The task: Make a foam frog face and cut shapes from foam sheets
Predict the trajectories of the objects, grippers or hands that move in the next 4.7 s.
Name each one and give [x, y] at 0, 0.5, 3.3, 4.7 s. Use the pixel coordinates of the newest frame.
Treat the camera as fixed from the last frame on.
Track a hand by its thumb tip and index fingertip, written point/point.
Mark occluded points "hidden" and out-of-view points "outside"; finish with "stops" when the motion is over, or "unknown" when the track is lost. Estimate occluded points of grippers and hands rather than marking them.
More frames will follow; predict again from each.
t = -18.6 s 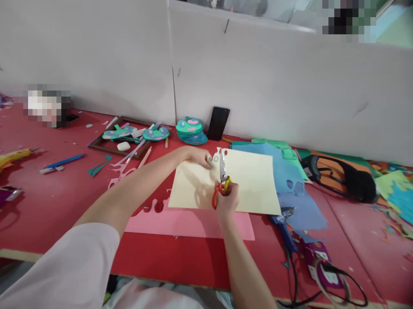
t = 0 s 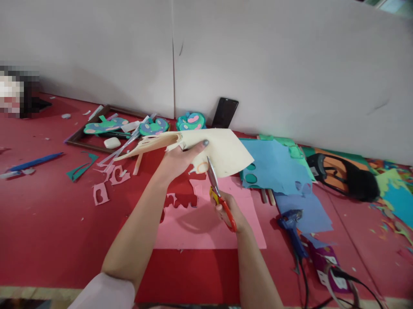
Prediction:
scissors with red and yellow handles: [217, 191] [215, 191] [282, 188] [305, 207]
pale yellow foam sheet: [197, 144] [196, 146] [234, 175] [269, 163]
left hand: [206, 144]/[203, 141] [205, 146]/[202, 144] [224, 225]/[233, 227] [202, 157]/[202, 154]
right hand: [216, 206]/[216, 206] [215, 208]/[218, 208] [256, 185]/[263, 192] [273, 185]/[278, 195]

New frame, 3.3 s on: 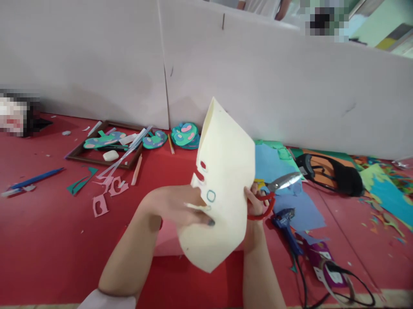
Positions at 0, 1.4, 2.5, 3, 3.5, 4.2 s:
scissors with red and yellow handles: [270, 188] [293, 205] [292, 205] [293, 205] [293, 204] [276, 198]
pale yellow foam sheet: [225, 179] [257, 166] [257, 170] [255, 177] stops
left hand: [215, 224]/[222, 225] [197, 164]/[197, 162] [199, 170]/[199, 173] [201, 174]/[200, 178] [201, 175]/[200, 177] [203, 167]/[203, 169]
right hand: [246, 187]/[254, 193] [263, 186]/[268, 195] [265, 187]/[271, 196] [263, 187]/[269, 195] [264, 187]/[268, 194] [271, 188]/[280, 188]

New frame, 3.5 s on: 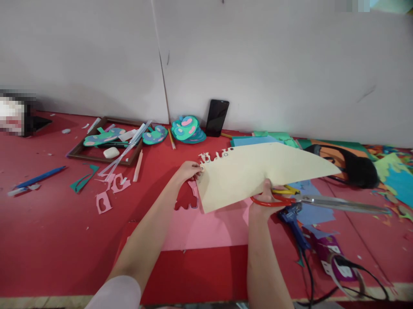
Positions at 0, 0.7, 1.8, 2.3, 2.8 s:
scissors with red and yellow handles: [300, 198] [282, 192] [216, 193] [220, 194] [220, 192]
pale yellow foam sheet: [259, 170] [258, 168] [243, 162] stops
left hand: [203, 170]/[202, 172] [204, 162]/[205, 163] [202, 158]/[202, 159] stops
right hand: [269, 180]/[273, 188] [277, 181]/[286, 181] [223, 195]/[214, 211] [225, 196]/[215, 210] [225, 193]/[217, 212]

